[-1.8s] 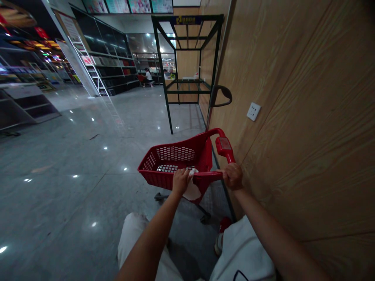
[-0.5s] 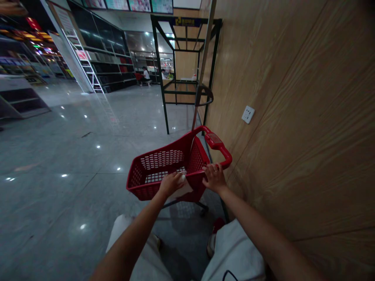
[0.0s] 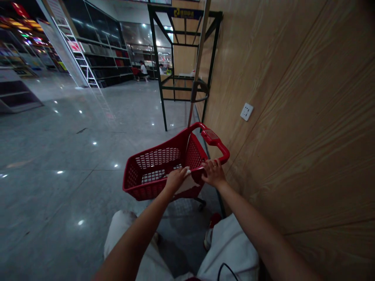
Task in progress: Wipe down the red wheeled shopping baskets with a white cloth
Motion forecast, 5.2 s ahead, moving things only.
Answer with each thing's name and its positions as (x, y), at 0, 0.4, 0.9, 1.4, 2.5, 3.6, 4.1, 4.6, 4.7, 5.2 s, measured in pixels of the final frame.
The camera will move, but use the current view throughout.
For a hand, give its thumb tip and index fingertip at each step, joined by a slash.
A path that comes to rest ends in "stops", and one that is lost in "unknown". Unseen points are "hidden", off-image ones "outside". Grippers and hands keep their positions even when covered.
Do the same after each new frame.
red wheeled shopping basket: (172, 166) (172, 165) (172, 164) (171, 164) (171, 164) (181, 158) (185, 157) (189, 155) (191, 155) (189, 157)
white cloth: (187, 180) (192, 180) (180, 181) (171, 183) (192, 177) (157, 194) (162, 192) (177, 191) (189, 192) (189, 207)
left hand: (187, 175)/(187, 169) (191, 172)/(190, 169) (181, 174)/(180, 172) (171, 176)/(172, 172) (192, 169)/(193, 164) (157, 194)/(162, 187) (164, 186)/(167, 180) (190, 190)/(190, 185) (189, 191)/(191, 184) (193, 194)/(192, 189)
right hand: (202, 173)/(202, 165) (202, 171)/(202, 163) (201, 170)/(201, 162) (200, 168)/(200, 160) (197, 169)/(197, 161) (195, 175)/(191, 162) (191, 191)/(185, 182) (191, 196)/(187, 189) (195, 195)/(191, 190) (195, 199)/(190, 193)

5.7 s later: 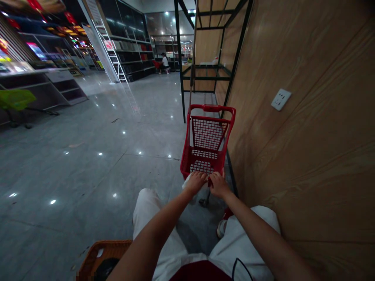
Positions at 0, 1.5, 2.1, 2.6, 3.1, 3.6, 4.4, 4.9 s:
red wheeled shopping basket: (206, 147) (201, 148) (201, 150) (201, 148) (198, 144) stops
white cloth: (187, 181) (182, 181) (193, 187) (209, 185) (200, 181) (201, 167) (199, 176) (193, 174)
left hand: (206, 180)/(205, 177) (195, 181)/(196, 177) (207, 186)/(210, 179) (207, 187)/(208, 178) (197, 171)/(199, 169) (200, 176)/(207, 167) (198, 180)/(197, 176) (191, 177)/(196, 174)
right hand: (212, 185)/(208, 181) (206, 160)/(209, 165) (216, 188)/(212, 172) (217, 185)/(216, 168) (214, 181)/(210, 167) (212, 181)/(209, 169) (211, 181)/(209, 170) (213, 178)/(211, 173)

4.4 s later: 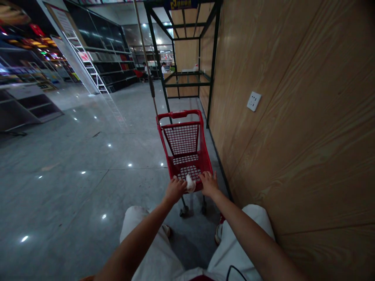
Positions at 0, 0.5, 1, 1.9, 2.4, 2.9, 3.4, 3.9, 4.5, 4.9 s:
red wheeled shopping basket: (185, 151) (184, 151) (186, 148) (186, 151) (176, 158) (169, 159) stops
white cloth: (189, 183) (183, 183) (187, 172) (198, 168) (188, 169) (175, 170) (158, 166) (156, 165) (172, 167) (159, 167)
left hand: (188, 189)/(187, 184) (181, 187)/(186, 183) (190, 181)/(191, 179) (196, 171)/(197, 167) (202, 178)/(202, 170) (195, 173)/(194, 170) (180, 170)/(177, 171) (176, 173)/(177, 171) (189, 174)/(190, 171) (182, 168)/(179, 168)
right hand: (202, 188)/(199, 176) (203, 184)/(201, 178) (190, 186)/(189, 177) (204, 179)/(205, 174) (205, 177)/(205, 173) (200, 177)/(202, 174) (200, 178)/(202, 175) (202, 178)/(205, 176) (202, 175)/(204, 172) (200, 173)/(203, 169)

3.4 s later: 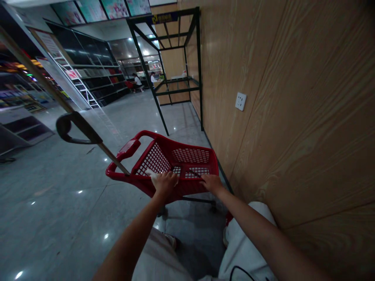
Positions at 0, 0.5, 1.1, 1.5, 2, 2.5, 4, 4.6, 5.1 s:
red wheeled shopping basket: (168, 169) (168, 167) (166, 167) (166, 167) (171, 168) (169, 169) (183, 157) stops
white cloth: (156, 177) (153, 176) (170, 176) (157, 177) (141, 174) (159, 174) (162, 151) stops
left hand: (178, 178)/(176, 179) (175, 181)/(176, 179) (188, 180)/(189, 177) (180, 176)/(178, 176) (157, 178)/(158, 176) (175, 180)/(179, 175) (162, 153)/(165, 150) (170, 154)/(171, 153) (164, 149)/(163, 152)
right hand: (200, 183)/(202, 180) (201, 183)/(205, 180) (202, 180)/(203, 177) (200, 178)/(201, 174) (205, 175)/(206, 170) (193, 182)/(187, 173) (188, 162)/(187, 162) (171, 171)/(171, 162) (190, 170)/(187, 166)

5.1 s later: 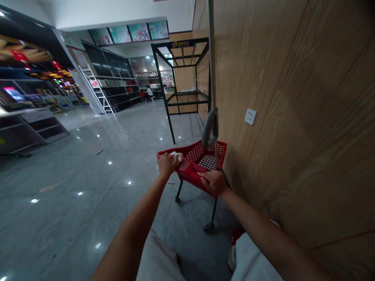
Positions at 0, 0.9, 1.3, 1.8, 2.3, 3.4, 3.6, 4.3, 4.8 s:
white cloth: (175, 158) (183, 155) (178, 162) (178, 161) (177, 161) (178, 162) (178, 158) (178, 163) (176, 161)
left hand: (177, 156)/(175, 158) (189, 155)/(185, 158) (196, 156)/(197, 155) unknown
right hand: (201, 177)/(197, 174) (203, 161)/(201, 154) (202, 161)/(201, 155) (201, 161)/(200, 153) (201, 160)/(200, 154) (201, 160)/(200, 154) (203, 161)/(201, 153) (202, 163)/(200, 155) (205, 160)/(202, 154)

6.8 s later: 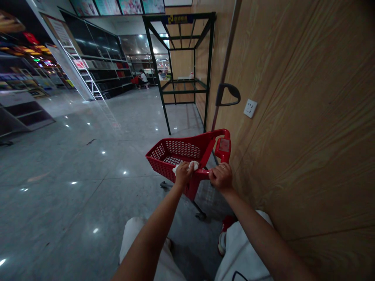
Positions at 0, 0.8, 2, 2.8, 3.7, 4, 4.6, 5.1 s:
red wheeled shopping basket: (187, 160) (188, 160) (187, 160) (185, 160) (185, 160) (184, 161) (182, 161) (180, 164)
white cloth: (189, 167) (191, 170) (185, 170) (177, 169) (183, 168) (175, 170) (167, 173) (158, 179)
left hand: (192, 163)/(194, 167) (202, 164)/(203, 168) (200, 165)/(203, 164) (192, 163)/(195, 164) (198, 166)/(200, 163) (192, 162)/(194, 162) (186, 163)/(187, 162) (179, 165)/(178, 170)
right hand: (210, 169)/(210, 175) (210, 168)/(210, 174) (210, 169)/(209, 173) (211, 168)/(209, 172) (214, 169)/(212, 172) (217, 164)/(216, 167) (211, 160)/(209, 159) (202, 173)/(198, 164)

